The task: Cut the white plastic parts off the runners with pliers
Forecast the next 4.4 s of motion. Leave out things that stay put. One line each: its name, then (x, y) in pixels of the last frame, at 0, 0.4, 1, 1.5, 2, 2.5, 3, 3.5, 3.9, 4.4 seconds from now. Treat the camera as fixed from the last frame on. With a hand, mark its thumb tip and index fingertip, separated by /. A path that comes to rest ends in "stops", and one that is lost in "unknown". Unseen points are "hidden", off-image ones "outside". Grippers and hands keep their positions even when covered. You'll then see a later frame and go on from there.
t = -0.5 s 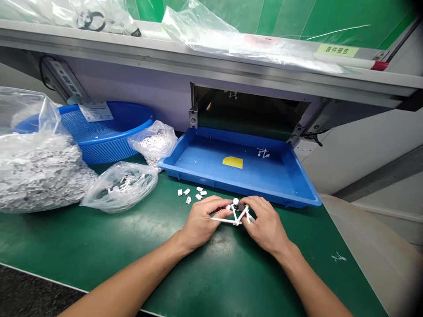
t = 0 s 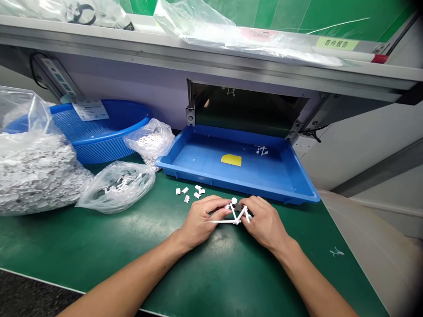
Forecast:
cutting pliers with pale handles: (242, 209) (256, 201) (243, 238) (253, 202) (244, 217) (230, 220) (246, 210) (208, 203) (363, 187) (313, 181)
white plastic runner: (235, 217) (256, 233) (256, 233) (252, 233) (208, 198) (213, 204) (204, 199) (205, 199) (364, 175) hidden
white plastic runner: (262, 151) (262, 151) (262, 151) (262, 151) (262, 151) (262, 151) (262, 151) (262, 151) (262, 151) (303, 160)
small round white plastic part: (234, 201) hidden hidden hidden (212, 214) (216, 220) (164, 198) hidden hidden hidden
left hand: (229, 210)/(233, 205) (227, 206)/(231, 201) (111, 177)/(115, 172) (259, 250)/(258, 248) (217, 218)/(215, 210) (217, 223)/(220, 217) (168, 203)/(171, 193) (155, 112)/(154, 124) (253, 149)/(250, 148) (303, 158)/(288, 165)
right hand: (244, 213)/(239, 209) (260, 206)/(255, 206) (253, 242)/(253, 245) (243, 208)/(245, 211) (243, 218)/(238, 213) (235, 225)/(230, 220) (245, 215)/(235, 204) (219, 210)/(218, 208) (353, 191)/(360, 189) (317, 184)/(321, 166)

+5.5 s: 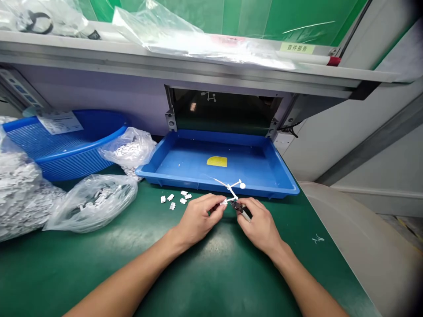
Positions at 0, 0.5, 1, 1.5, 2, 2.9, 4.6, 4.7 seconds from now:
cutting pliers with pale handles: (242, 210) (243, 213) (245, 222) (239, 201) (253, 201) (240, 211) (305, 180) (293, 187)
white plastic runner: (231, 190) (236, 197) (230, 202) (225, 201) (216, 188) (223, 194) hidden hidden
small white plastic part: (223, 203) (227, 207) (221, 212) hidden hidden hidden hidden hidden
left hand: (223, 206)/(229, 202) (227, 210)/(233, 207) (220, 215)/(225, 215) (202, 206)/(200, 201) (219, 198)/(220, 197) (226, 206)/(225, 204) (194, 112)/(195, 111) (207, 105)/(205, 102)
right hand: (242, 214)/(235, 205) (243, 216)/(237, 208) (249, 223)/(242, 222) (244, 207)/(237, 200) (250, 203)/(246, 197) (240, 215)/(234, 209) (303, 184)/(308, 169) (292, 185)/(292, 172)

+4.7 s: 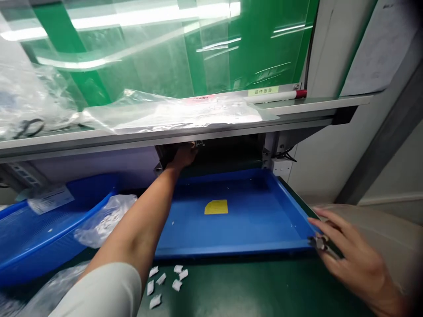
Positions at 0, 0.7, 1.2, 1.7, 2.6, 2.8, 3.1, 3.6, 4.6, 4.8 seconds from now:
cutting pliers with pale handles: (323, 243) (332, 272) hidden hidden outside outside outside outside (269, 316) (275, 303)
white plastic runner: (198, 144) (207, 155) (215, 196) (228, 268) outside outside outside (211, 302) (205, 292) outside
small white plastic part: hidden hidden hidden (226, 294) outside outside outside outside hidden hidden
left hand: (197, 151)/(195, 148) (199, 165)/(196, 165) unknown
right hand: (320, 238)/(311, 219) (317, 251)/(307, 236) (305, 273)/(286, 258) unknown

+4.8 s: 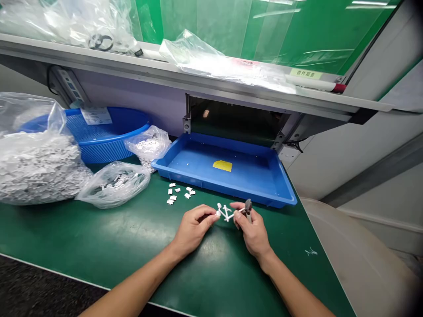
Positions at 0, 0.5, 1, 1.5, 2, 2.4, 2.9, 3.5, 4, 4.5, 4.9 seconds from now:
cutting pliers with pale handles: (248, 210) (249, 212) (234, 220) (234, 221) (243, 220) (239, 219) (246, 211) (235, 231) (234, 228) (226, 235) (224, 236)
white plastic runner: (226, 213) (215, 209) (228, 224) (230, 227) (225, 267) (225, 267) (233, 256) (221, 236) (204, 218) stops
small white plastic part: hidden hidden (220, 215) (220, 216) (192, 197) hidden hidden hidden hidden hidden hidden
small round white plastic part: hidden (213, 198) (227, 210) (226, 212) (222, 284) (222, 284) hidden hidden (209, 232) (212, 237) (212, 237)
left hand: (215, 212)/(217, 214) (212, 204)/(216, 202) (221, 214)/(220, 215) (222, 214)/(218, 215) (185, 193)/(183, 194) (133, 179)/(134, 181) (229, 270)/(225, 268) (229, 253)/(227, 251) (213, 238)/(215, 236) stops
right hand: (238, 212)/(235, 206) (243, 217)/(238, 208) (234, 223)/(229, 216) (233, 225)/(229, 222) (242, 223)/(238, 217) (241, 222)/(236, 216) (239, 224)/(234, 219) (231, 240)/(225, 238) (234, 234)/(226, 225) (231, 239)/(223, 232) (229, 239)/(225, 238)

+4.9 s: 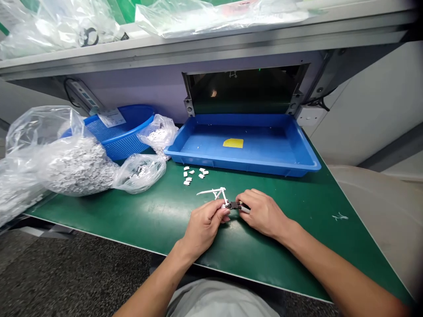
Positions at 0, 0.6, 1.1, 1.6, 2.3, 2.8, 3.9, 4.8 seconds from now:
cutting pliers with pale handles: (237, 206) (247, 199) (246, 189) stops
small round white plastic part: (225, 207) (171, 157) hidden hidden hidden hidden hidden hidden
small flat white plastic pieces: hidden hidden hidden hidden (197, 170) (183, 159) (185, 167) (194, 166)
left hand: (225, 209)/(229, 208) (173, 157)/(177, 155) (167, 151)/(171, 152) (190, 172)/(189, 177) (197, 164)/(200, 167) (182, 156)/(182, 160) (183, 170)/(183, 174) unknown
right hand: (243, 208)/(239, 208) (252, 201)/(244, 188) (212, 185)/(211, 191) (339, 171)/(339, 167) (200, 164)/(199, 166) (187, 157)/(187, 160) (189, 168)/(189, 166) (195, 174)/(197, 168)

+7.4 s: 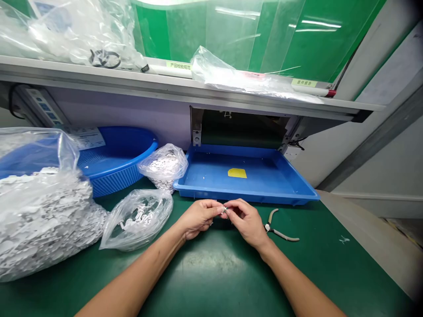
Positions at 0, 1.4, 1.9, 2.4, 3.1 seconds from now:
small flat white plastic pieces: (224, 210) (224, 203) (228, 205) (232, 208) (199, 195)

